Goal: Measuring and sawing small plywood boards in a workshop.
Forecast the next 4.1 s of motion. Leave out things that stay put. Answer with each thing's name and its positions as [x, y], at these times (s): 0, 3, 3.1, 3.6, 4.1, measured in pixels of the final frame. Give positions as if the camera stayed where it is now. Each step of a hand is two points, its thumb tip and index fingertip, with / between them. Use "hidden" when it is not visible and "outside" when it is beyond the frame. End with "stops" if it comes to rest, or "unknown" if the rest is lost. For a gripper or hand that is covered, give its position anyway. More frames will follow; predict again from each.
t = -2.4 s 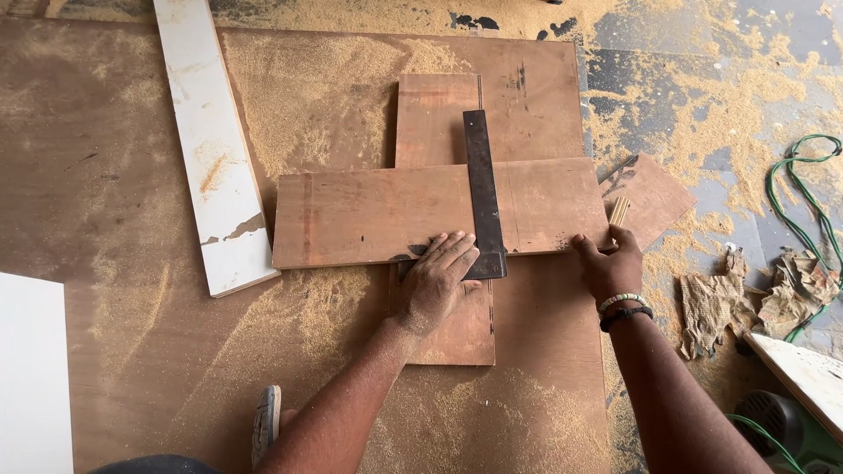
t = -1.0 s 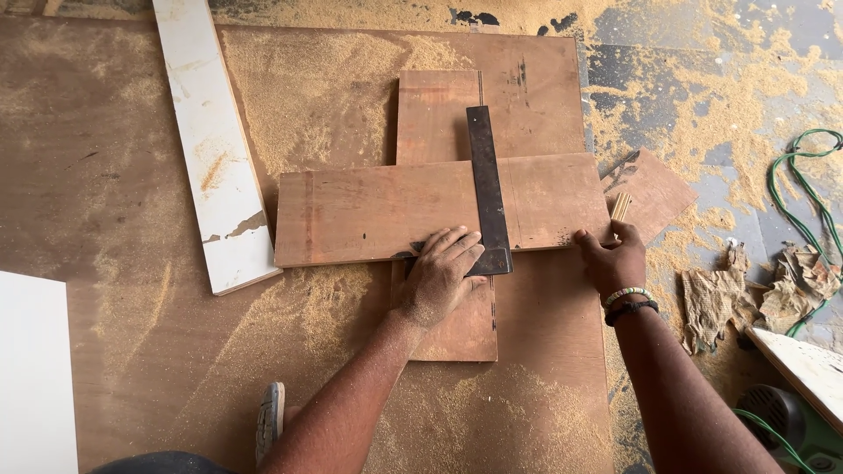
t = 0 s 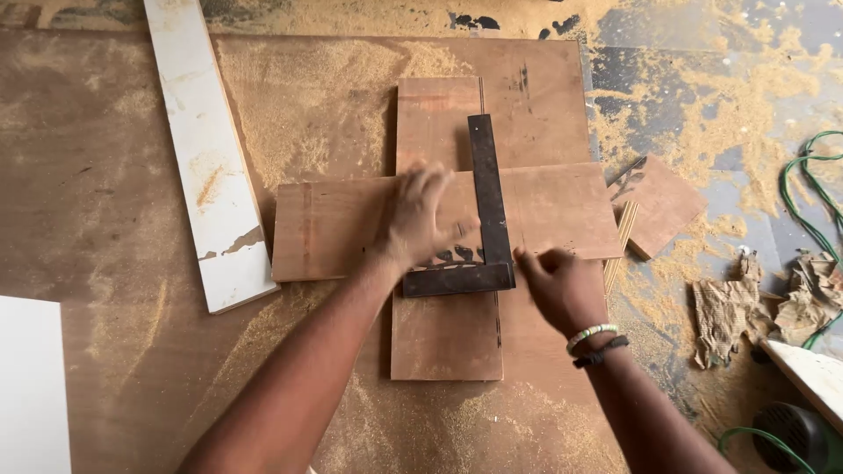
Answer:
black metal try square: [490, 221] [500, 244] stops
green circular saw: [801, 419] hidden [762, 326] [650, 341] [632, 342]
long brown plywood board: [443, 222] [449, 249] stops
left hand: [480, 239]/[453, 186] [497, 325]/[495, 256] [498, 324]/[498, 255] [499, 319]/[500, 254] [503, 319]/[502, 258]

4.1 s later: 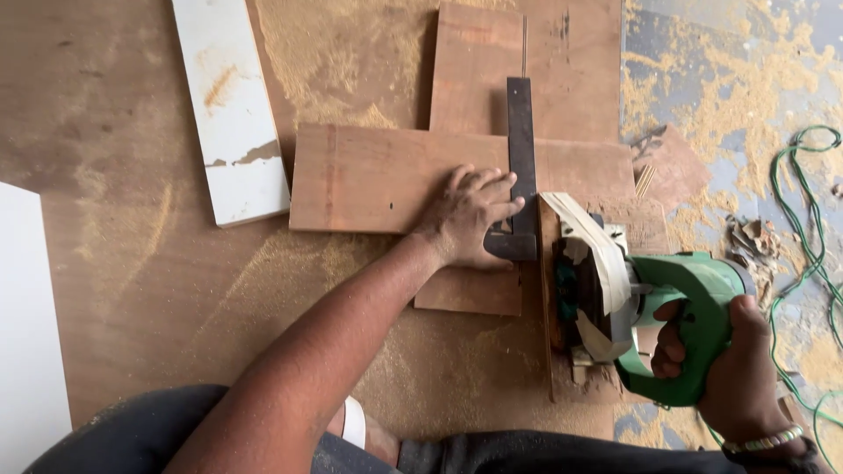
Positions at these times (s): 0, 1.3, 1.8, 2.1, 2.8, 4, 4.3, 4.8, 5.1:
green circular saw: [632, 303] [628, 285] [628, 282] [629, 281] [629, 279] [629, 267] [629, 263] [628, 254] [627, 251]
right hand: [741, 295]/[663, 316] [740, 270]/[662, 292] [739, 267]/[661, 290] [740, 266]/[660, 289] [743, 259]/[660, 285] [742, 247]/[659, 272] [743, 242]/[660, 267] [739, 232]/[657, 259] [739, 228]/[655, 252]

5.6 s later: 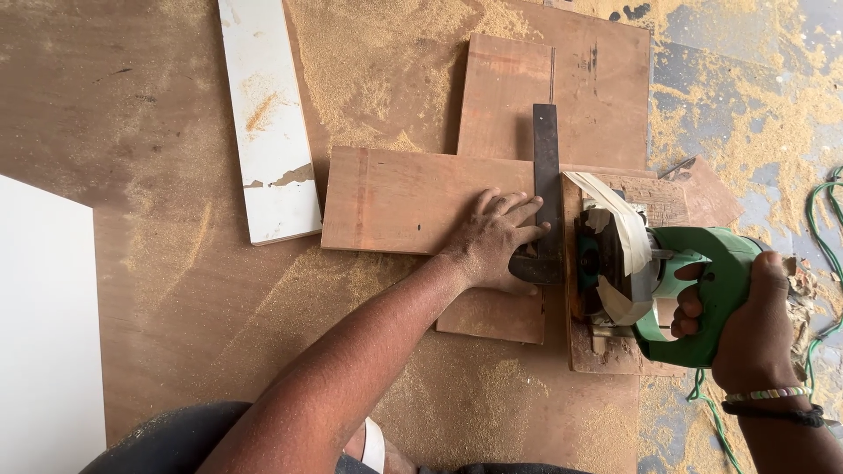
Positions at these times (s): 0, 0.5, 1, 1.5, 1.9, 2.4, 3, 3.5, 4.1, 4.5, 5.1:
green circular saw: [655, 274] [654, 268] [654, 262] [653, 255] [653, 250] [652, 244] [649, 235] [647, 230] [647, 225] [647, 224] [648, 216]
right hand: [771, 255]/[683, 275] [773, 247]/[684, 267] [772, 238]/[685, 261] [771, 229]/[684, 254] [770, 222]/[683, 249] [767, 214]/[683, 240] [763, 202]/[678, 229] [758, 193]/[677, 222] [759, 188]/[677, 217] [760, 186]/[676, 214] [758, 178]/[676, 206]

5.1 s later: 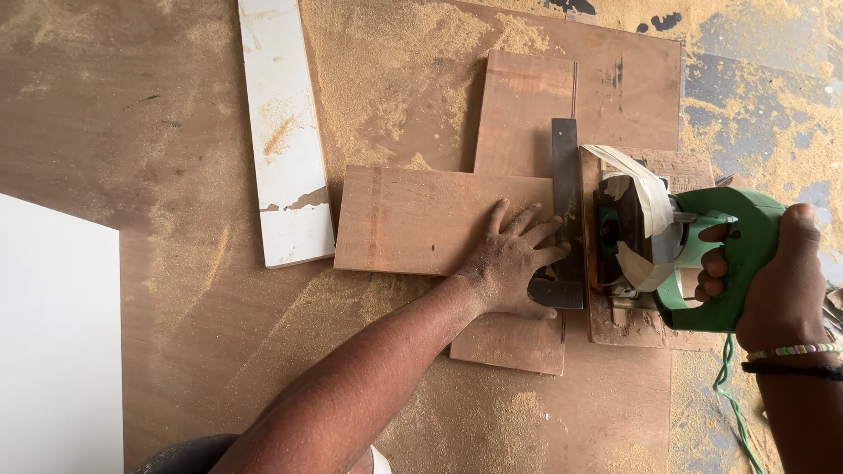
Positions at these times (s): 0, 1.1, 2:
green circular saw: [678, 245] [679, 231] [668, 171]
right hand: [803, 208]/[709, 235] [803, 188]/[711, 218] [791, 99]/[708, 141]

